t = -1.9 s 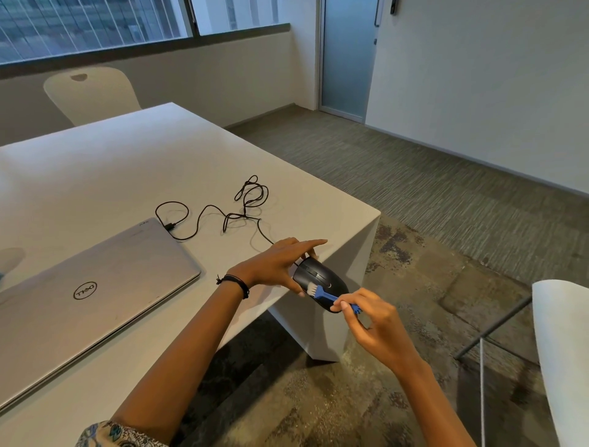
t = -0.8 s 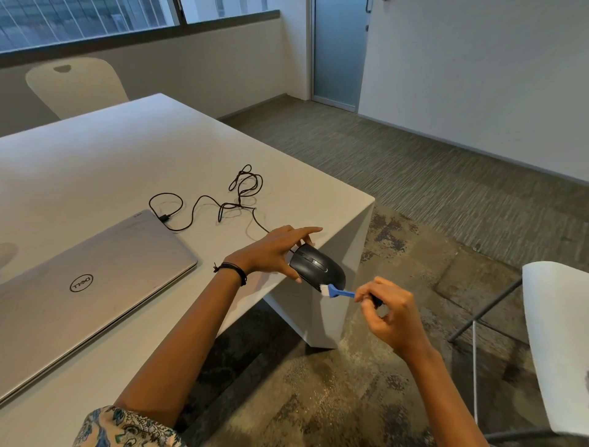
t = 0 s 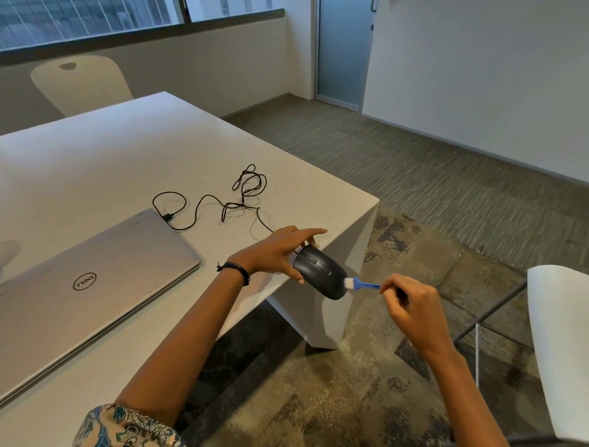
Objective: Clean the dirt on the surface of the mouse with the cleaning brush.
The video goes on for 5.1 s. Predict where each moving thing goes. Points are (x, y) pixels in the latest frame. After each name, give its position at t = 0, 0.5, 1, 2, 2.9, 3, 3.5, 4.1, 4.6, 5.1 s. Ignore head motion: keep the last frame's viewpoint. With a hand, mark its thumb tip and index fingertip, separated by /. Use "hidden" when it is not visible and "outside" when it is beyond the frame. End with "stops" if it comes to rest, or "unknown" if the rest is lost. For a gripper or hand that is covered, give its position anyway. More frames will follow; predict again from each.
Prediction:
small blue cleaning brush: (373, 287) (361, 288) (366, 277) (356, 266) (356, 265) (355, 267) (354, 268) (354, 266) (357, 258) (360, 256)
right hand: (388, 285)/(380, 294) (379, 289)/(368, 294) (388, 278)/(374, 287) (365, 271)/(362, 264) (364, 271)/(360, 265) (364, 272)/(359, 266) (362, 271)/(357, 266) (363, 269)/(358, 263) (367, 262)/(361, 257) (369, 261)/(364, 254)

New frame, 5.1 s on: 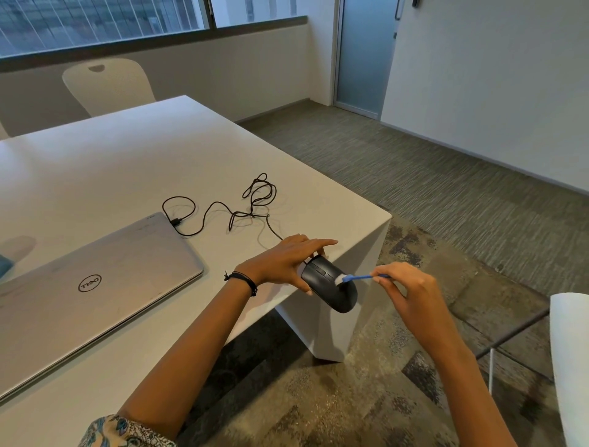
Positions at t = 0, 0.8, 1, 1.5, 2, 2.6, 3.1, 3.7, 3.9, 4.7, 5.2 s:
small blue cleaning brush: (366, 277) (358, 287) (365, 282) (363, 286) (363, 291) (363, 289) (361, 281) (372, 283) (379, 296) (384, 309) (392, 289)
right hand: (376, 282)/(371, 275) (368, 292)/(363, 285) (376, 285)/(371, 278) (375, 293)/(368, 285) (373, 299)/(368, 291) (373, 297)/(368, 289) (374, 290)/(370, 281) (386, 296)/(378, 283) (395, 304)/(384, 294) (396, 309)/(383, 302) (407, 291)/(396, 285)

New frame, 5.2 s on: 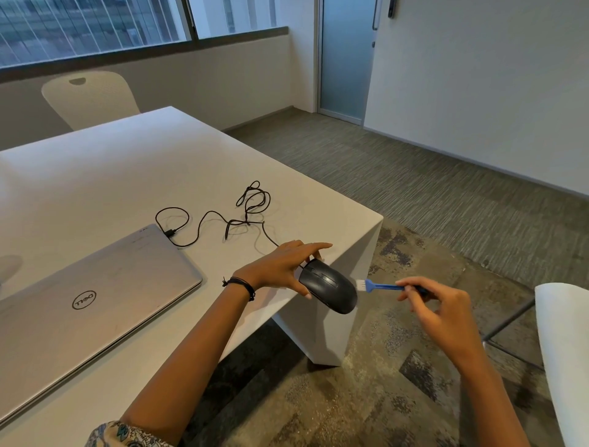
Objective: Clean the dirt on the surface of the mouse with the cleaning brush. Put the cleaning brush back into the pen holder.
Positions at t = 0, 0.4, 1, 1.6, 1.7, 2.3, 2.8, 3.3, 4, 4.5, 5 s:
black wired computer mouse: (328, 286) (329, 284) (329, 284) (331, 283) (331, 283) (328, 279) (311, 258) (284, 233) (274, 228) stops
small blue cleaning brush: (390, 288) (366, 304) (362, 302) (365, 303) (363, 300) (387, 279) (367, 268) (349, 251) (307, 204) (235, 166) (101, 144)
left hand: (315, 293)/(328, 245) (318, 292)/(330, 243) (319, 289)/(332, 242) (320, 290)/(332, 242) (320, 288)/(332, 242) (314, 286)/(329, 238) (296, 265)/(313, 227) (268, 240)/(289, 210) (245, 206)/(256, 193) (157, 194)/(172, 187) outside
right hand: (404, 289)/(394, 283) (376, 308)/(367, 302) (374, 313)/(363, 304) (375, 309)/(366, 303) (379, 308)/(366, 301) (404, 278)/(393, 275) (383, 267)/(373, 263) (366, 254)/(354, 247) (324, 201)/(316, 199) (252, 167)/(243, 167) (123, 147)/(106, 145)

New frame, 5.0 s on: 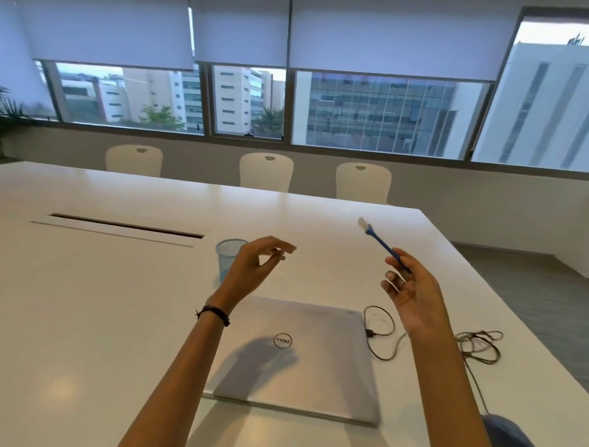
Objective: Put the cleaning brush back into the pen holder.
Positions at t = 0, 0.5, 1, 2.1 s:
small blue cleaning brush: (384, 244) (294, 212) (271, 216) (238, 264)
left hand: (282, 254)/(293, 248) (222, 227)/(228, 215) (220, 233)/(219, 219) (231, 252)/(221, 240)
right hand: (400, 256)/(389, 249) (310, 220)/(299, 214) (281, 218)/(281, 218) (254, 242)/(254, 239)

